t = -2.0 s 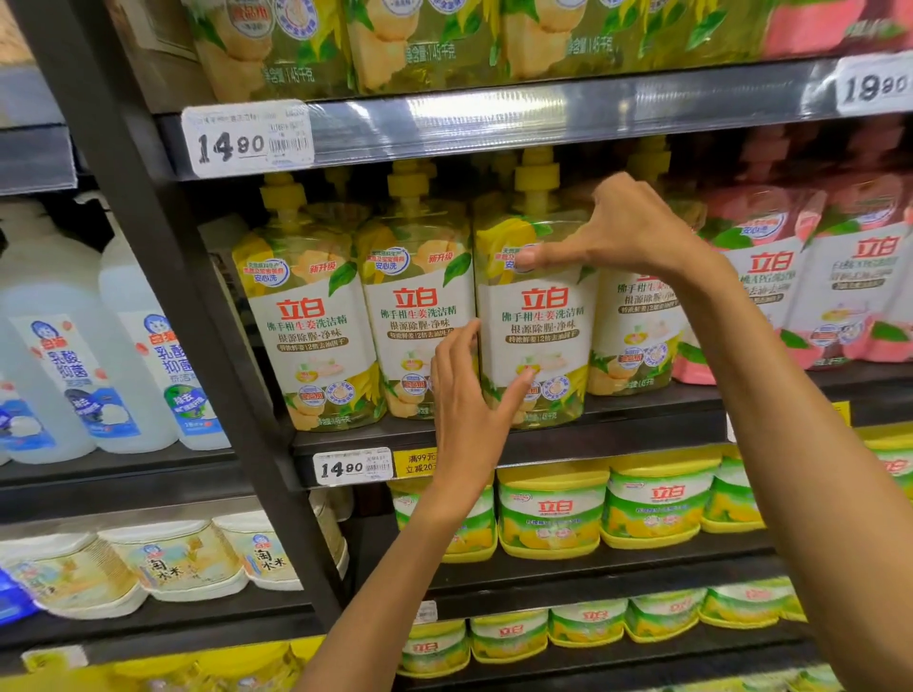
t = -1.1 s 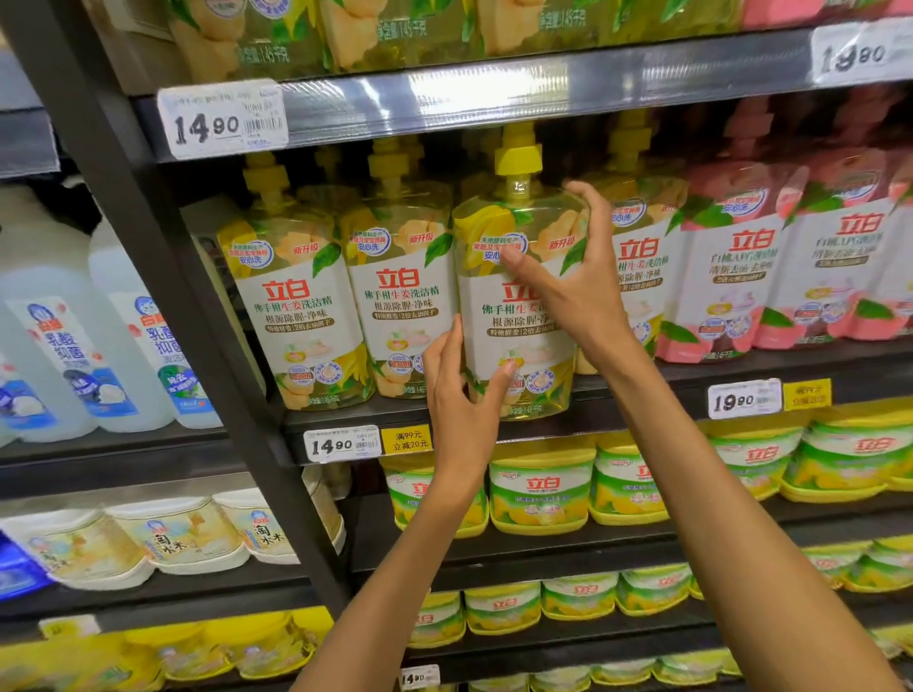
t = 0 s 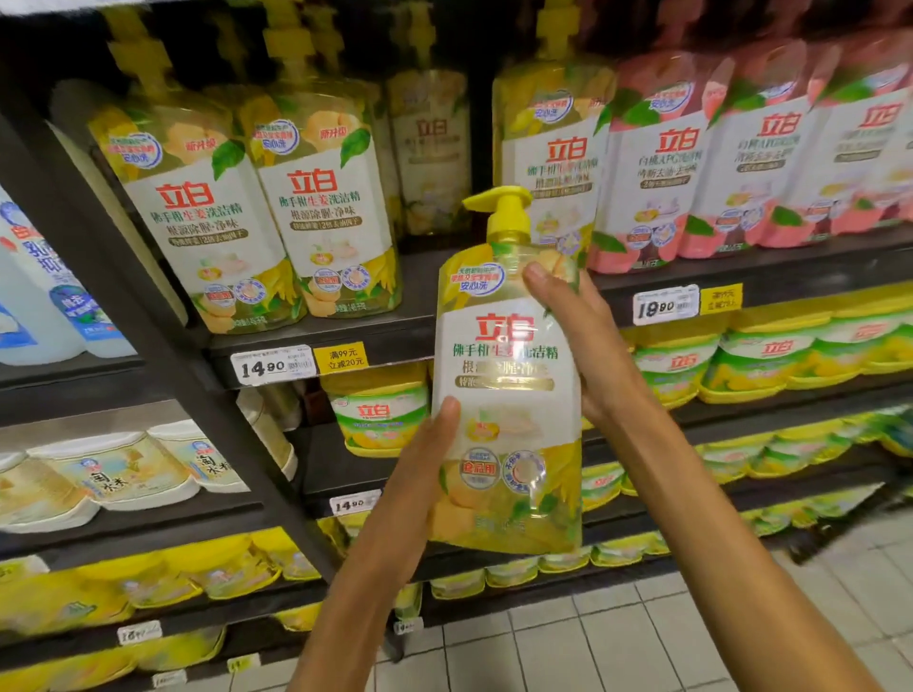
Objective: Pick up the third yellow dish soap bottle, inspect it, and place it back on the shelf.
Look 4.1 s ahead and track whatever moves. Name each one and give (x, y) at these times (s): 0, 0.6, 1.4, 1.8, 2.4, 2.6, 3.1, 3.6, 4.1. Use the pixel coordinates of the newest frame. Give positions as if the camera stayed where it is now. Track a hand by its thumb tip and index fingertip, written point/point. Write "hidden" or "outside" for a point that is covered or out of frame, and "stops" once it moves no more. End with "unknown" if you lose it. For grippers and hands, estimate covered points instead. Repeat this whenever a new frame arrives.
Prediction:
yellow dish soap pump bottle: (508, 388) (504, 433) (480, 436) (481, 408) (502, 387) (492, 393) (513, 393) (506, 371) (498, 375)
left hand: (461, 404)/(499, 398) (435, 463)/(480, 451) (424, 439)/(456, 407) (424, 413)/(485, 397) (486, 423)/(479, 366) (494, 462)/(487, 392) (448, 411)/(483, 388) (479, 451)/(470, 387) (465, 471)/(445, 395)
right hand: (519, 273)/(530, 254) (533, 313)/(496, 328) (500, 344)/(522, 276) (508, 318)/(534, 240) (512, 292)/(536, 243) (527, 254)/(531, 232) (534, 267)/(529, 249) (513, 347)/(538, 224) (523, 412)/(524, 257)

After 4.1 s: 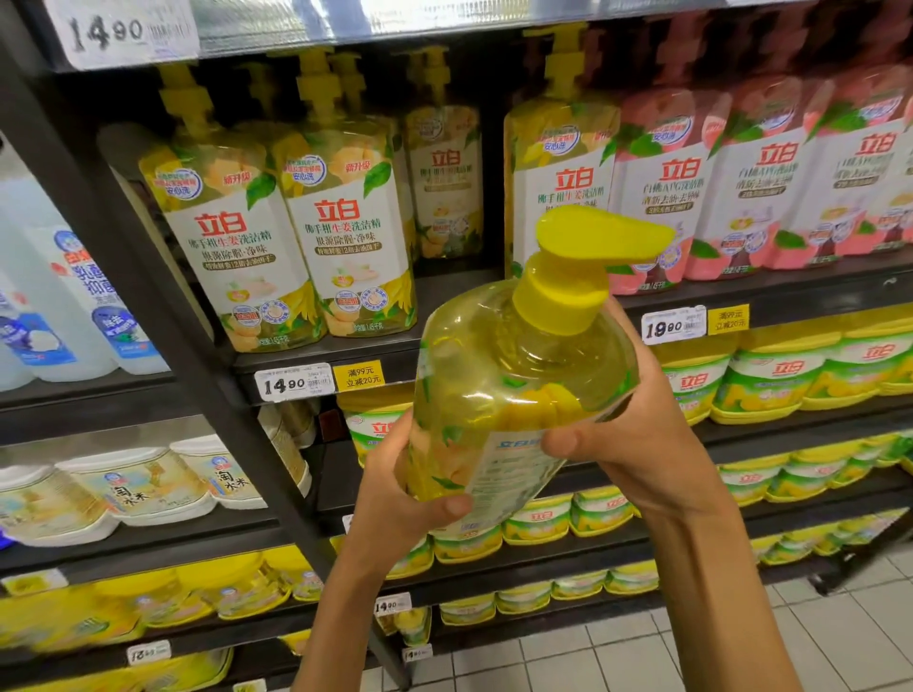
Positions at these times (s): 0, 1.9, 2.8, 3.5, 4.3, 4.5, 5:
yellow dish soap pump bottle: (514, 392) (528, 410) (550, 405) (538, 418) (551, 404) (547, 411) (535, 399)
left hand: (483, 483)/(461, 412) (467, 405)/(499, 392) (464, 425)/(531, 419) (478, 435)/(531, 423) (551, 473)/(522, 420) (562, 498)/(513, 427) (541, 515)/(484, 429)
right hand: (539, 425)/(536, 282) (562, 285)/(521, 284) (572, 262)/(550, 258) (541, 292)/(541, 302) (572, 302)/(569, 266) (570, 339)/(560, 269) (552, 474)/(550, 287)

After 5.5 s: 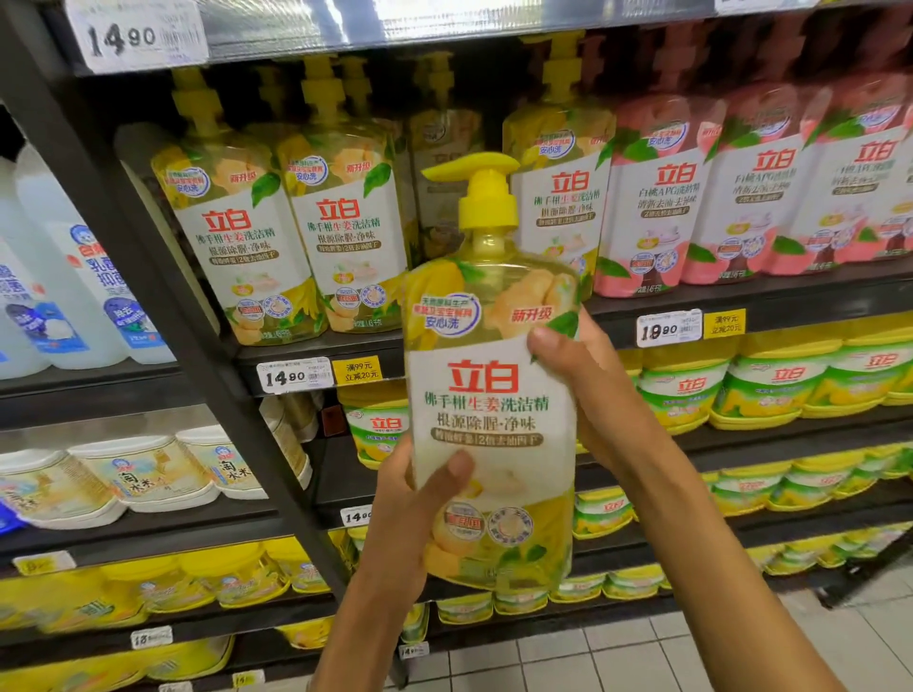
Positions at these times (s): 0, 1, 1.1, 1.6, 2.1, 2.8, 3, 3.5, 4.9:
yellow dish soap pump bottle: (494, 407) (525, 412) (516, 412) (498, 424) (504, 412) (519, 423) (519, 421) (523, 390) (524, 383)
left hand: (481, 472)/(476, 421) (434, 408)/(494, 404) (449, 405)/(497, 415) (447, 442)/(483, 415) (470, 414)/(497, 402) (461, 432)/(500, 419) (474, 438)/(514, 420) (476, 440)/(487, 394) (506, 454)/(521, 407)
right hand: (520, 343)/(502, 291) (583, 263)/(525, 271) (563, 264)/(509, 271) (568, 259)/(500, 275) (505, 277)/(516, 276) (525, 324)/(499, 338) (522, 318)/(497, 325) (550, 331)/(551, 261) (607, 255)/(578, 212)

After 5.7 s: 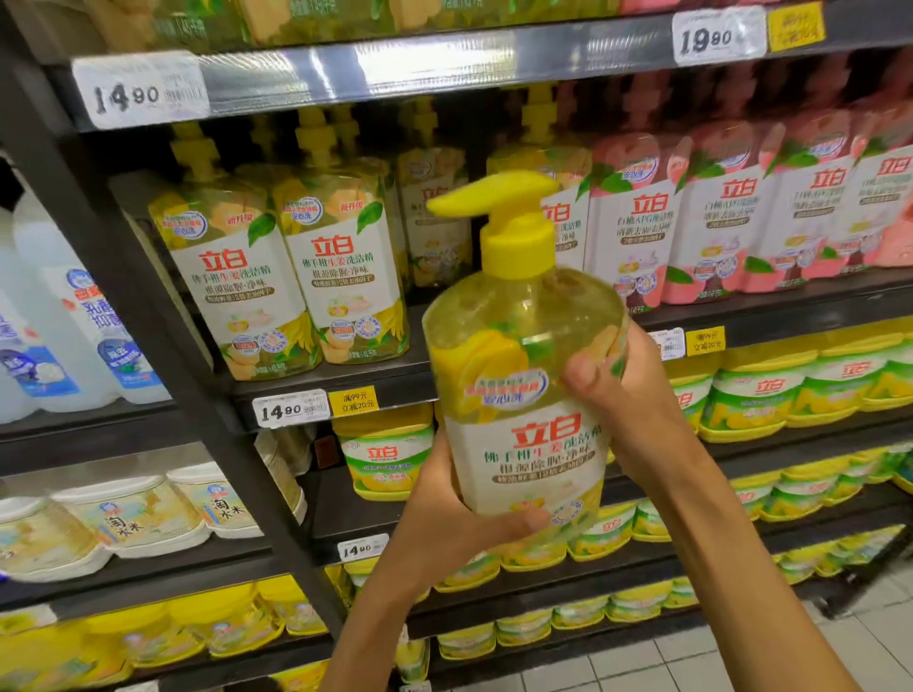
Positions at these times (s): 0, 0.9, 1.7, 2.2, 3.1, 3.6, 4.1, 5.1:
left hand: (548, 527)/(504, 433) (540, 496)/(493, 424) (441, 423)/(509, 408) (474, 449)/(512, 418) (455, 431)/(493, 422) (581, 519)/(471, 375) (482, 472)/(478, 433) (542, 458)/(514, 392)
right hand: (565, 364)/(536, 293) (525, 314)/(531, 261) (533, 328)/(501, 327) (516, 324)/(511, 287) (620, 346)/(503, 312) (548, 315)/(544, 278) (542, 314)/(504, 306) (505, 319)/(552, 264)

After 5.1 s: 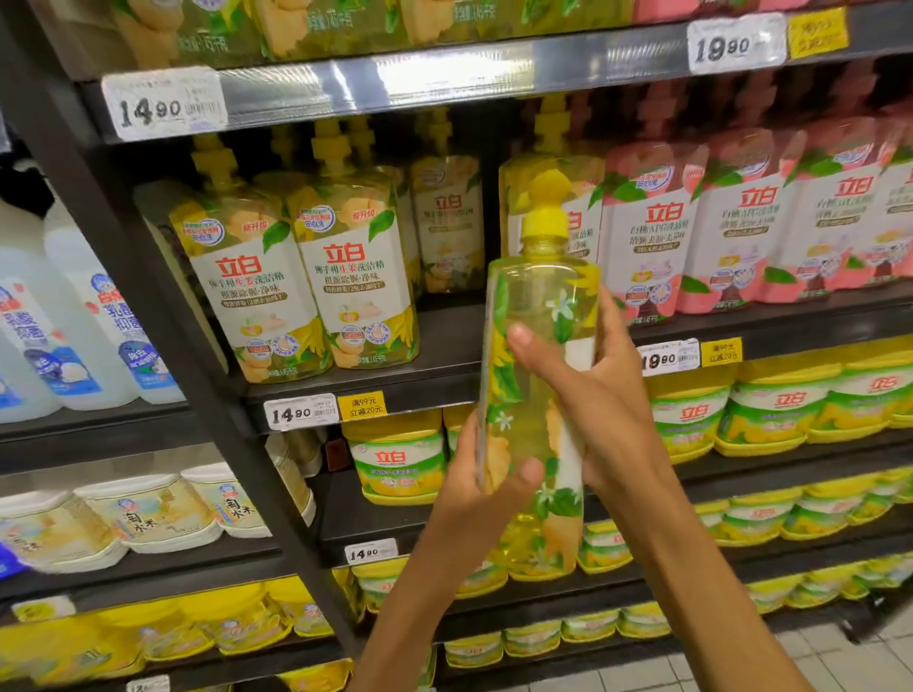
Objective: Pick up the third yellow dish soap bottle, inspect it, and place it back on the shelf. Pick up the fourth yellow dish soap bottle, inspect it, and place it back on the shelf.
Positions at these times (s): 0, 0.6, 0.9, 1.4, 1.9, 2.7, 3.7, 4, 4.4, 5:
yellow dish soap pump bottle: (538, 407) (583, 407) (559, 401) (481, 278) (466, 267) (460, 251) (468, 248) stops
yellow dish soap pump bottle: (564, 221) (564, 221) (564, 221) (564, 221) (564, 221) (564, 221) (563, 231) (578, 232) (585, 232) (624, 301)
left hand: (547, 472)/(522, 402) (542, 425)/(558, 418) (578, 434)/(533, 401) (473, 316)/(450, 289) (463, 312)/(424, 281) (463, 313)/(410, 270) (561, 285)/(512, 252) (558, 276)/(514, 257) (556, 264)/(519, 242) (587, 313)/(583, 315)
right hand: (512, 330)/(562, 274) (625, 311)/(566, 322) (575, 314)/(545, 312) (491, 196)/(501, 196) (474, 210)/(500, 190) (477, 239)/(511, 177) (538, 190)/(614, 187) (546, 209)/(601, 157) (546, 185)/(573, 162) (616, 199)/(609, 179)

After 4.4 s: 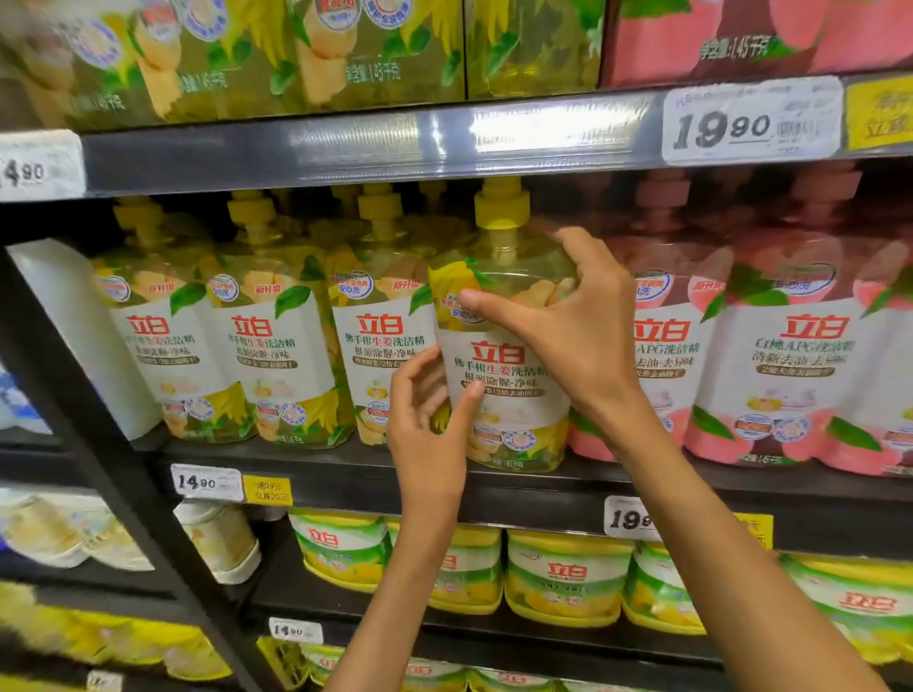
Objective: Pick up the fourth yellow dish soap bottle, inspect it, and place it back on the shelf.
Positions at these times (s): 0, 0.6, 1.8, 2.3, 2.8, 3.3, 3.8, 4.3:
yellow dish soap pump bottle: (506, 354) (520, 474) (541, 557) (542, 588) (517, 550) (545, 539) (561, 551) (546, 526)
left hand: (480, 381)/(441, 344) (476, 475)/(499, 460) (453, 619)/(501, 485) (472, 566)/(551, 537) (464, 574)/(512, 517) (486, 549)/(531, 521) (501, 568)/(550, 527) (493, 534)/(533, 501)
right hand: (455, 288)/(516, 256) (524, 330)/(556, 285) (562, 392)/(544, 361) (576, 399)/(522, 407) (570, 354)/(557, 340) (568, 386)/(524, 393) (565, 408)/(530, 411) (604, 406)/(599, 337)

